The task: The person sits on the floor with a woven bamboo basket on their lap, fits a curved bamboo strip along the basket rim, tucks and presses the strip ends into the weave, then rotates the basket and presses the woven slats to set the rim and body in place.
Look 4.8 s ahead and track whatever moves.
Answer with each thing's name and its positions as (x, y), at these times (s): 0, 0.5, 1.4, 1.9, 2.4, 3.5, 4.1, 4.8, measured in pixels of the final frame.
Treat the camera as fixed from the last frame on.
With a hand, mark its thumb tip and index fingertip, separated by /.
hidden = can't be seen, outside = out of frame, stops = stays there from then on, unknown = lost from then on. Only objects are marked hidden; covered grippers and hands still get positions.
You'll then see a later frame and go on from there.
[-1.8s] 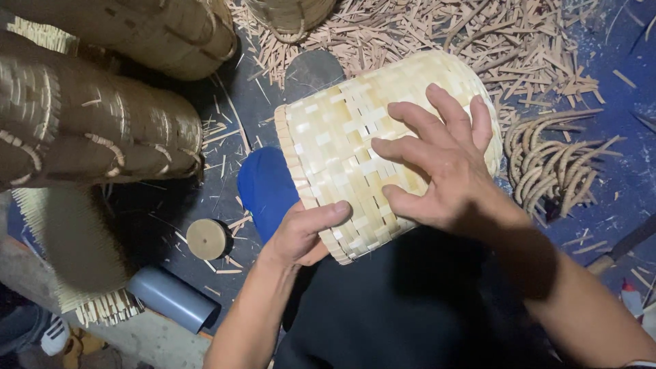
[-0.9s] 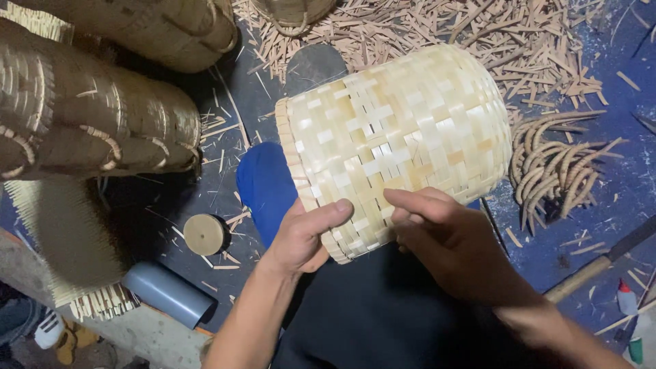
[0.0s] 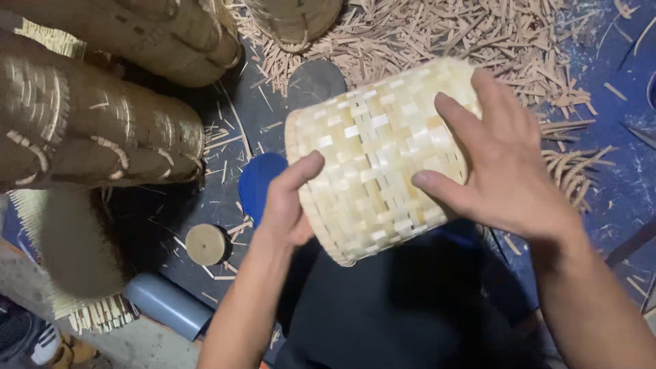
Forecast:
pale woven bamboo basket: (387, 157) (384, 146) (373, 149) (376, 143) (383, 142) (395, 148) (393, 145) (375, 146)
left hand: (321, 167)/(354, 149) (342, 186)/(364, 156) (311, 157)/(346, 143) (336, 188)/(348, 156) (345, 190)/(354, 161) (349, 194)/(368, 155) (360, 204)/(371, 164) (321, 193)/(340, 151)
right hand: (429, 176)/(448, 104) (404, 184)/(420, 107) (406, 176)/(430, 123) (394, 197)/(403, 177) (392, 217)/(386, 195) (404, 189)/(407, 123) (405, 191)/(410, 120) (403, 192)/(448, 88)

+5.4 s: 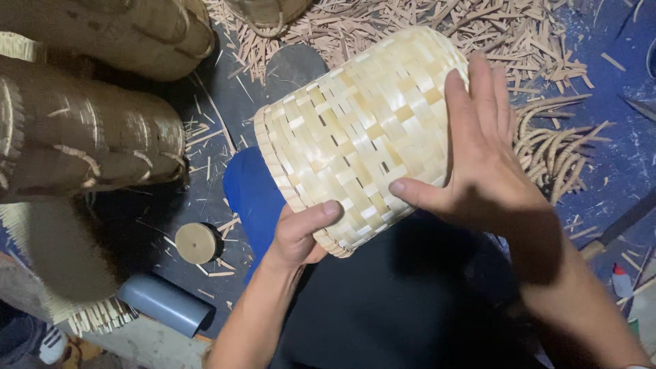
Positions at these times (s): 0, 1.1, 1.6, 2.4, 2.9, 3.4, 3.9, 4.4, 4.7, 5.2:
left hand: (333, 207)/(352, 151) (329, 200)/(351, 150) (329, 201)/(356, 158) (323, 191)/(338, 150) (325, 193)/(341, 153) (323, 189)/(337, 151) (325, 194)/(339, 156) (328, 196)/(343, 159) (333, 201)/(345, 164) (343, 208)/(353, 169)
right hand: (402, 193)/(456, 78) (400, 184)/(454, 75) (400, 179)/(459, 73) (387, 195)/(429, 84) (389, 196)/(432, 82) (393, 233)/(387, 196) (388, 230)/(377, 193) (391, 229)/(376, 198) (395, 235)/(381, 202) (399, 225)/(383, 192)

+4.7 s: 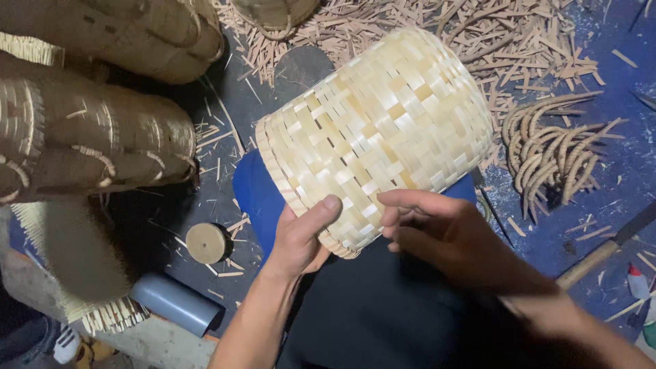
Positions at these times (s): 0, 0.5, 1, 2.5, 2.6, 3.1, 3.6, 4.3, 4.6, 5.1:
pale woven bamboo basket: (374, 138) (378, 137) (386, 140) (396, 139) (400, 138) (395, 136) (393, 138) (396, 153) (391, 145) (381, 137)
left hand: (335, 201)/(348, 165) (345, 208)/(355, 169) (368, 236)/(379, 199) (348, 198)/(367, 165) (355, 207)/(370, 172) (349, 202)/(366, 167) (346, 204)/(361, 162) (341, 208)/(362, 163) (336, 192)/(363, 152) (329, 192)/(349, 150)
right hand: (397, 235)/(383, 202) (401, 225)/(385, 192) (411, 225)/(400, 204) (410, 236)/(394, 200) (412, 231)/(397, 196) (405, 226)/(391, 191) (419, 215)/(412, 185) (392, 215)/(441, 109) (396, 197)/(432, 84) (379, 195)/(398, 80)

